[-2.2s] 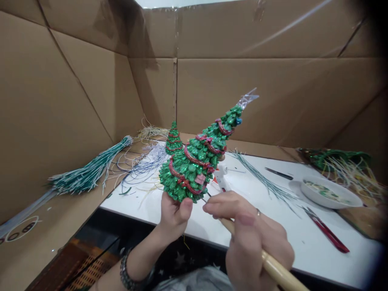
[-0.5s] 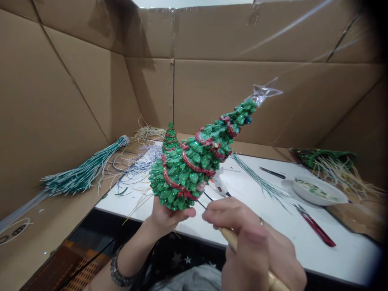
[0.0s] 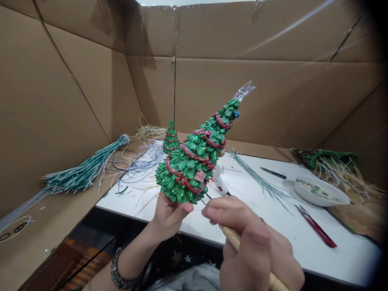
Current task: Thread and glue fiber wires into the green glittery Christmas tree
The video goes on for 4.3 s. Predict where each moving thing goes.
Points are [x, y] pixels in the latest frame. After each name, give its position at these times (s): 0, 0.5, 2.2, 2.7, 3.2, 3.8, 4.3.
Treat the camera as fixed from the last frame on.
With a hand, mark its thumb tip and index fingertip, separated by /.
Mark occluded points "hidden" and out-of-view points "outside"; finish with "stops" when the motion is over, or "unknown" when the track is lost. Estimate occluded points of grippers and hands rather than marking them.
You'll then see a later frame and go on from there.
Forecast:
green glittery Christmas tree with clear star: [198, 155] [198, 156] [203, 155] [193, 147] [198, 151] [203, 154] [199, 150]
wooden-handled awl: [235, 240] [239, 244] [222, 245] [235, 228] [245, 215] [245, 217] [241, 206]
left hand: [193, 207]/[190, 179] [190, 208]/[193, 181] [194, 205]/[192, 190] [176, 199]/[181, 182] [177, 190]/[187, 176] [182, 185]/[190, 178] [181, 182]/[189, 173]
right hand: [251, 222]/[212, 225] [252, 233]/[211, 221] [239, 235]/[204, 232] unknown

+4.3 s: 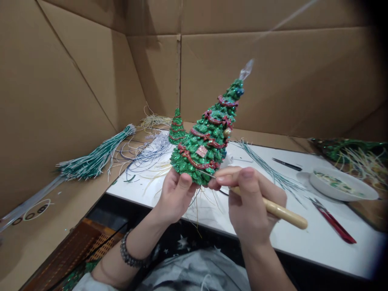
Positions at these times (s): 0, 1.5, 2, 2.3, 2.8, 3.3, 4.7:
green glittery Christmas tree with clear star: [208, 139] [223, 153] [195, 137] [194, 138] [195, 138] [176, 123] [121, 114]
wooden-handled awl: [258, 200] [254, 161] [315, 217] [280, 214] hidden hidden [272, 209]
left hand: [189, 173]/[197, 164] [185, 163]/[196, 159] [173, 160]/[174, 154] [180, 163]/[177, 150] [178, 168]/[176, 153] [138, 144]/[151, 132] [98, 138]/[105, 130]
right hand: [250, 170]/[224, 185] [236, 152]/[238, 146] [297, 200]/[290, 199] [286, 205]/[265, 196] [252, 178]/[250, 156] [187, 127]/[180, 111] [191, 160]/[186, 160]

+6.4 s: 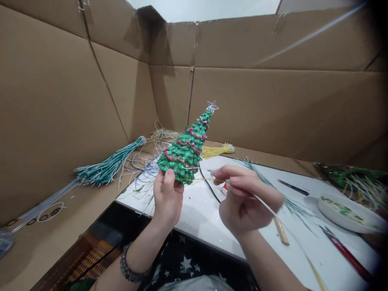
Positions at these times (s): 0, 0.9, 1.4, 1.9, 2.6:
green glittery Christmas tree with clear star: [188, 150] [193, 155] [198, 155] [203, 158] [212, 163]
yellow and white wire pair: [270, 210] [225, 231] [226, 242] [236, 243] [277, 233]
left hand: [173, 165]/[174, 160] [181, 171]/[180, 166] [188, 173]/[186, 169] [191, 177]/[190, 169] [194, 184]/[194, 175]
right hand: [231, 188]/[220, 181] [205, 192]/[198, 190] [204, 191]/[198, 191] [209, 192]/[202, 189] [214, 189]/[220, 198]

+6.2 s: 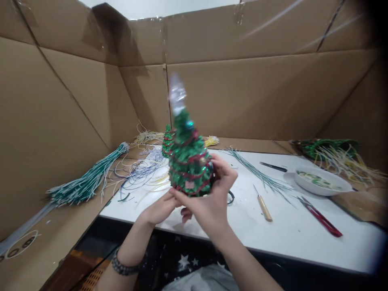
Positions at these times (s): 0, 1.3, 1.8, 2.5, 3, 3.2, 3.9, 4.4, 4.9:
green glittery Christmas tree with clear star: [189, 154] [200, 156] [191, 162] [191, 165] [184, 162] [180, 161] [182, 162] [181, 160] [176, 165]
yellow and white wire pair: hidden [195, 237] [193, 242] [181, 242] [144, 209] [140, 212] [142, 213] [143, 214] [139, 218]
left hand: [185, 192]/[181, 201] [186, 184]/[187, 183] [177, 179]/[190, 183] [178, 177]/[189, 198] [175, 176]/[189, 188] [177, 174]/[189, 185] [182, 179]/[188, 185] [180, 178]/[186, 193] [175, 170]/[172, 185]
right hand: [176, 186]/[212, 161] [212, 179]/[200, 159] [202, 186]/[200, 156] [188, 187]/[186, 188] [191, 175]/[187, 176] [193, 174]/[190, 179] [194, 176]/[192, 184] [190, 181]/[189, 185] [211, 183]/[218, 180]

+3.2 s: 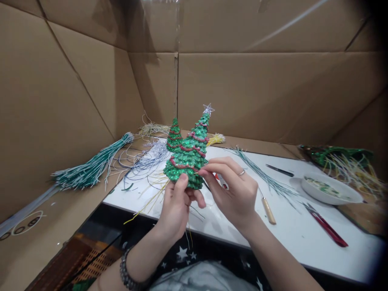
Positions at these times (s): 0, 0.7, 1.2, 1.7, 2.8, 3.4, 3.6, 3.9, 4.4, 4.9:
green glittery Christmas tree with clear star: [191, 155] [193, 156] [192, 154] [186, 160] [181, 161] stops
white hot glue gun: [221, 179] [221, 179] [221, 179] [221, 179] [219, 184] [221, 184] [221, 184] [221, 185] [221, 185] [234, 172]
left hand: [188, 169]/[199, 181] [192, 174]/[197, 181] [191, 173]/[195, 189] [185, 165]/[180, 179] [184, 161]/[177, 168] stops
right hand: [204, 170]/[202, 175] [205, 172]/[203, 181] [201, 177]/[200, 181] [217, 181]/[224, 178] [220, 187]/[217, 186] [220, 187]/[216, 185] [220, 187]/[217, 186] [220, 186]/[218, 186] [220, 187]/[217, 186] [222, 175]/[220, 171]

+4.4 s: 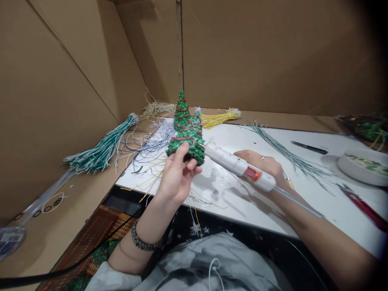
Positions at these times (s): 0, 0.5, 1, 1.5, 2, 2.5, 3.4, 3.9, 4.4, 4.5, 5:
green glittery Christmas tree with clear star: [190, 141] [191, 141] [194, 137] [193, 137] [195, 136] [205, 140] [208, 147] [207, 150] stops
yellow and white wire pair: [152, 188] [151, 189] [151, 188] [149, 190] [149, 191] [155, 187] [157, 189] [153, 189] [152, 191] [152, 192] [150, 196]
white hot glue gun: [241, 167] [258, 152] [239, 146] [236, 146] [241, 149] stops
left hand: [194, 141]/[186, 151] [192, 140]/[185, 149] [193, 140]/[185, 149] [192, 143]/[184, 156] [194, 146]/[188, 159] [201, 148]/[204, 159] [216, 158]/[208, 163] [215, 162]/[209, 167] [219, 165]/[210, 173] [218, 165]/[210, 174] [222, 168]/[214, 179]
right hand: [237, 169]/[233, 167] [240, 155]/[237, 151] [231, 149]/[234, 158] [230, 152]/[232, 157] [247, 163]/[259, 161] [218, 144]/[208, 126] [222, 155]/[212, 135] [220, 159]/[212, 136] [221, 161]/[211, 137] [220, 162]/[210, 138] [220, 162]/[209, 141]

